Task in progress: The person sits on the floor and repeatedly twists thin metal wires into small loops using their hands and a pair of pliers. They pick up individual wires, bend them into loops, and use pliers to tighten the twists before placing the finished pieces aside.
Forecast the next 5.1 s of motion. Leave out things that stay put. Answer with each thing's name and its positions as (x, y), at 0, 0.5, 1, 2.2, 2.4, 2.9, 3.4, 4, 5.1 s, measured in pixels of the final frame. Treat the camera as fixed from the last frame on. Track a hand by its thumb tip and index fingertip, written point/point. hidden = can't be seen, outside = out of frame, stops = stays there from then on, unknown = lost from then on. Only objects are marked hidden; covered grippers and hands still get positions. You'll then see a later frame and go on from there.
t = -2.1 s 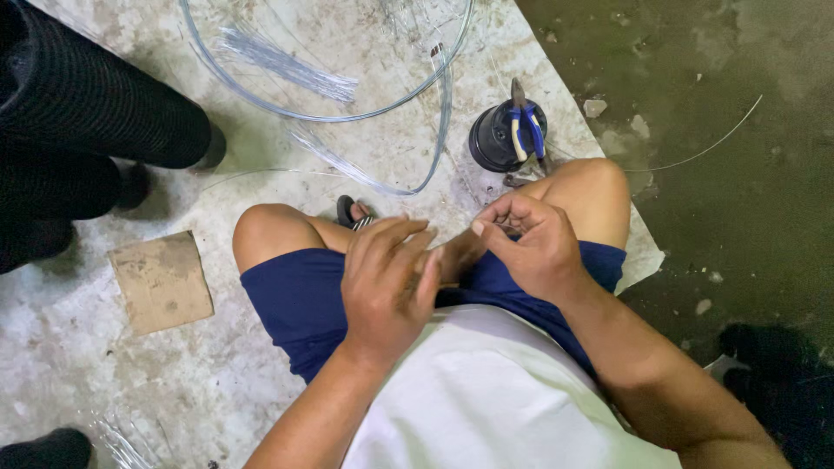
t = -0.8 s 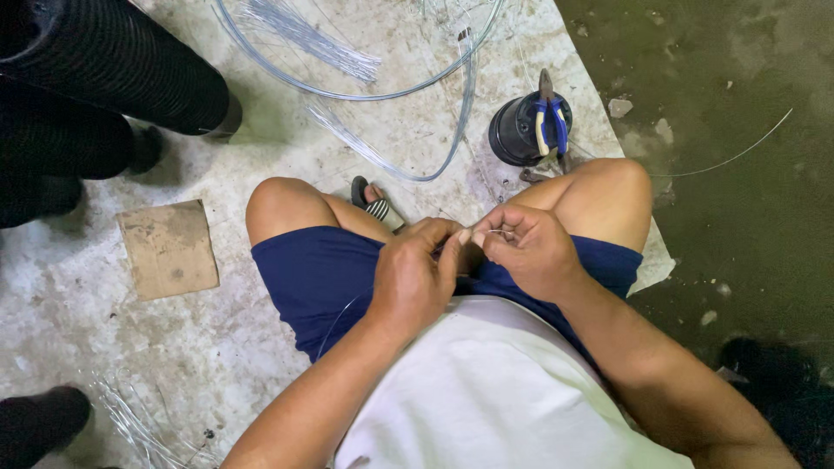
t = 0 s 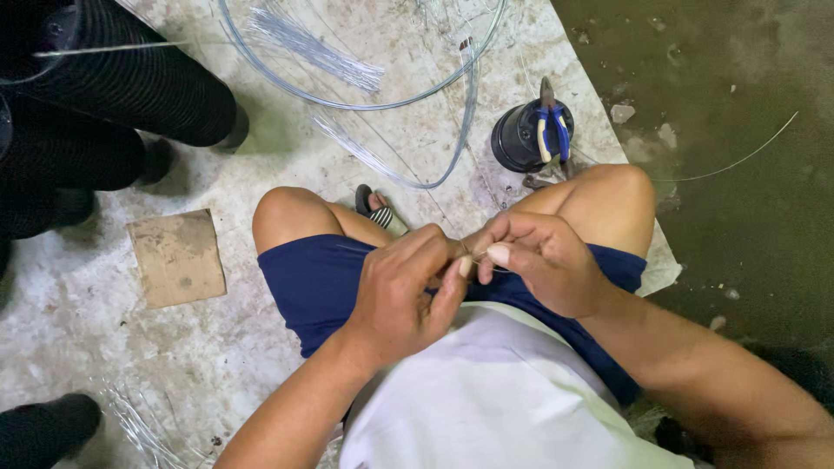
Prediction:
thin looped, twisted wire piece: (474, 258) (487, 263) (498, 261) (490, 250) (494, 251) (507, 270) (498, 207) (380, 230) (334, 184)
left hand: (461, 268)/(452, 268) (475, 268)/(467, 271) (483, 264)/(479, 263) (478, 262)/(470, 223) (475, 273)/(493, 237) (482, 289)/(467, 281) (315, 258)/(320, 243) (360, 251)/(364, 218) (330, 194)/(326, 188)
right hand: (491, 253)/(475, 255) (499, 271)/(498, 263) (521, 279)/(510, 249) (505, 268)/(509, 258) (510, 269)/(519, 261) (564, 257)/(572, 279) (724, 148)/(732, 186) (396, 228)/(398, 232) (395, 89)/(396, 88)

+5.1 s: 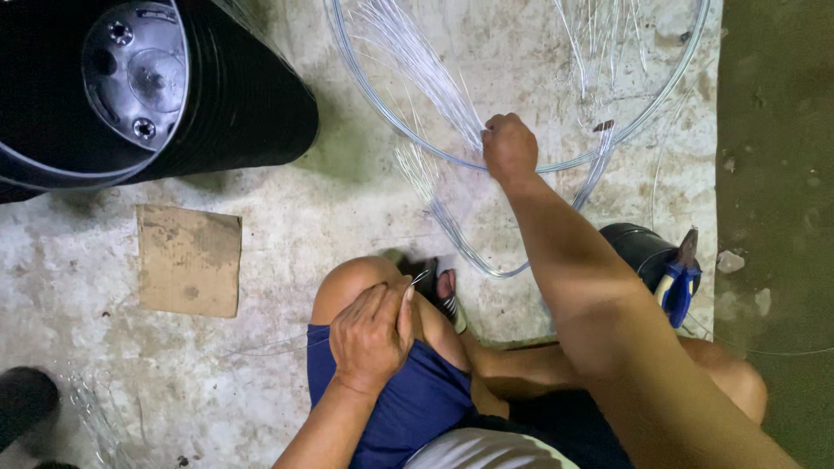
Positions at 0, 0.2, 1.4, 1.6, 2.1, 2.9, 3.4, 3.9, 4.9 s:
thin looped, twisted wire piece: (416, 280) (418, 278) (547, 410) outside outside (603, 440) (593, 462) outside outside
thin single metal wire: hidden (488, 137) (644, 395) (617, 453) (595, 461) (620, 439) (618, 461) outside outside
left hand: (409, 291)/(405, 281) (410, 291)/(408, 281) (541, 424)/(545, 399) outside outside outside outside outside outside
right hand: (488, 128)/(489, 125) (490, 131)/(489, 134) (673, 412)/(680, 407) outside/(657, 461) (639, 467)/(642, 441) (639, 402)/(637, 400) (625, 428)/(620, 423) (622, 446)/(612, 436) (618, 456)/(613, 444)

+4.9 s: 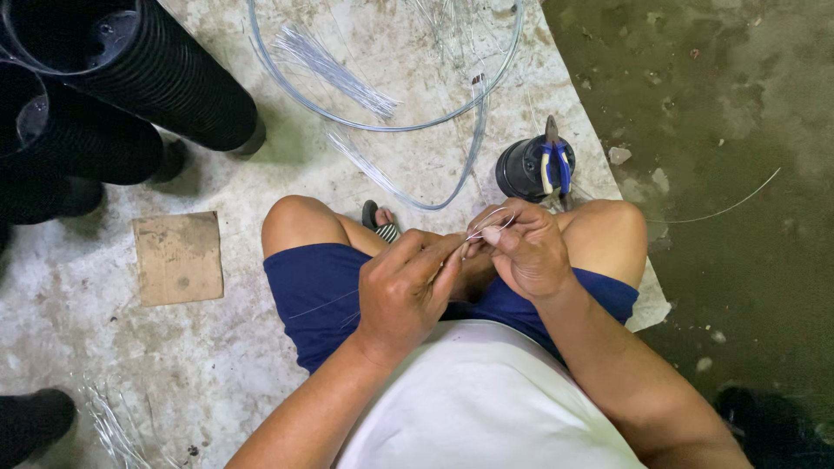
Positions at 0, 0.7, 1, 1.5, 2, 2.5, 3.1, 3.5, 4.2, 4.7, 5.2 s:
thin looped, twisted wire piece: (468, 240) (473, 249) (472, 249) (467, 246) (461, 235) (474, 261) (465, 241) (465, 236) (474, 264) (459, 239) (475, 279)
left hand: (459, 250)/(461, 234) (462, 265)/(463, 249) (463, 261)/(463, 248) (461, 257)/(462, 245) (456, 246)/(451, 234) (460, 271)/(463, 264) (453, 248)/(454, 233) (455, 244)/(454, 229) (460, 276)/(465, 262) (455, 249)/(451, 235) (463, 289)/(473, 280)
right hand: (495, 235)/(491, 229) (506, 245)/(497, 242) (507, 239)/(498, 239) (499, 240)/(492, 237) (473, 246)/(474, 236) (486, 248)/(478, 244) (486, 252)/(481, 245) (477, 246)/(478, 240) (482, 258)/(479, 265) (474, 251)/(475, 244) (485, 264)/(484, 270)

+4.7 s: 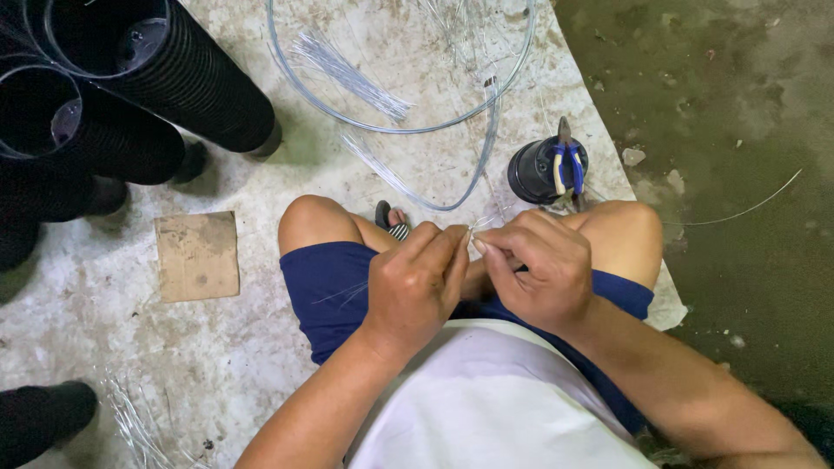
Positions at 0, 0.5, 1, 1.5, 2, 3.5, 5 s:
thin looped, twisted wire piece: (472, 233) (487, 273) (476, 239) (474, 243) (481, 249) (486, 261) (491, 261)
left hand: (467, 243)/(464, 229) (475, 283)/(485, 274) (472, 247)/(471, 238) (466, 266)/(469, 238) (474, 260)/(470, 251) (473, 283)/(478, 263) (465, 281)/(482, 250)
right hand: (486, 245)/(487, 238) (497, 259)/(495, 265) (493, 244)/(487, 250) (482, 257)/(476, 257) (491, 256)/(495, 244) (495, 264)/(501, 254) (511, 276)/(513, 271)

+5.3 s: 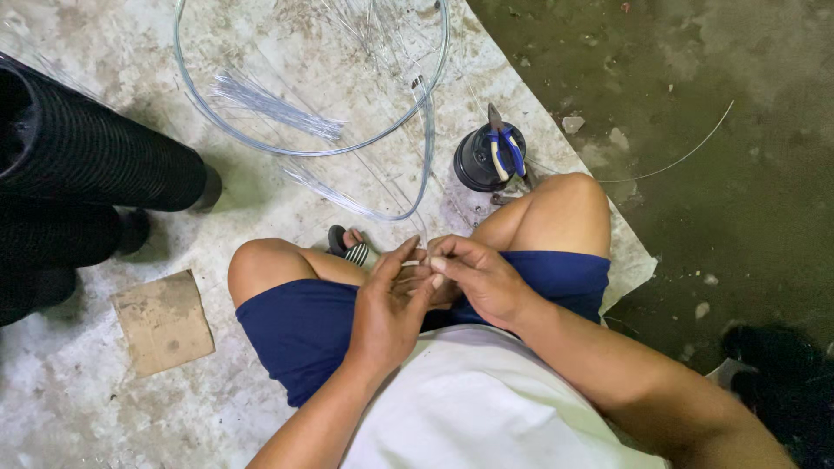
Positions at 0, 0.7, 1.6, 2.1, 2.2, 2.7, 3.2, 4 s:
blue and cream handled pliers: (502, 142) (502, 142) (500, 141) (445, 236) (427, 264) (386, 292) (393, 291) (395, 290)
thin looped, twisted wire piece: (424, 261) (354, 254) (385, 226) (363, 240) (365, 245) (377, 247) stops
left hand: (434, 281)/(419, 242) (364, 265)/(361, 255) (381, 262)/(375, 251) (361, 269)/(355, 260) (363, 276)/(355, 262) (371, 279)/(362, 263) (374, 274)/(366, 261) (370, 266)/(368, 260)
right hand: (438, 261)/(433, 263) (429, 281)/(417, 266) (502, 166)/(527, 139) (468, 245)/(464, 249) (456, 278)/(453, 278) (431, 298)/(427, 281) (435, 296)/(438, 285) (434, 298)/(429, 284)

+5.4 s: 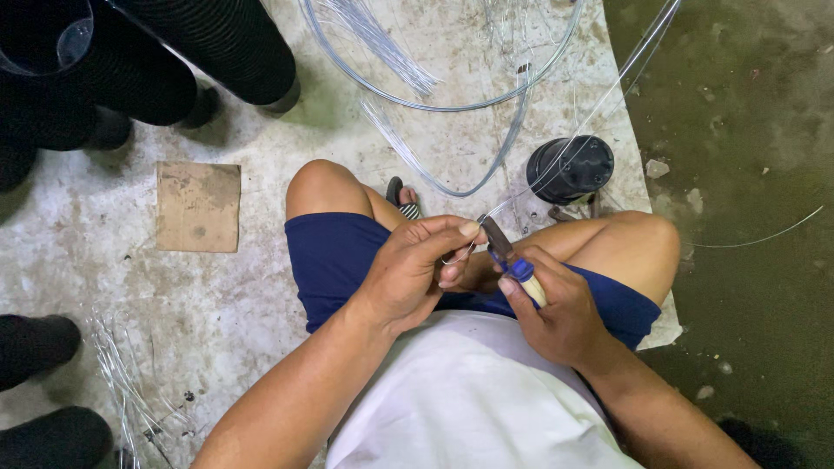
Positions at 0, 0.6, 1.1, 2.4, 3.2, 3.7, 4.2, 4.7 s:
left hand: (466, 228)/(479, 243) (477, 247)/(467, 224) (476, 227)/(469, 218) (471, 223)/(467, 220) (476, 232)/(481, 235) (473, 232)/(482, 240) (478, 240)/(481, 241) (471, 242)/(469, 236)
right hand: (505, 282)/(503, 268) (513, 270)/(514, 260) (506, 273)/(508, 263) (504, 275)/(506, 258) (510, 286)/(502, 278) (516, 279)/(511, 264) (518, 282)/(513, 269) (524, 278)/(523, 264)

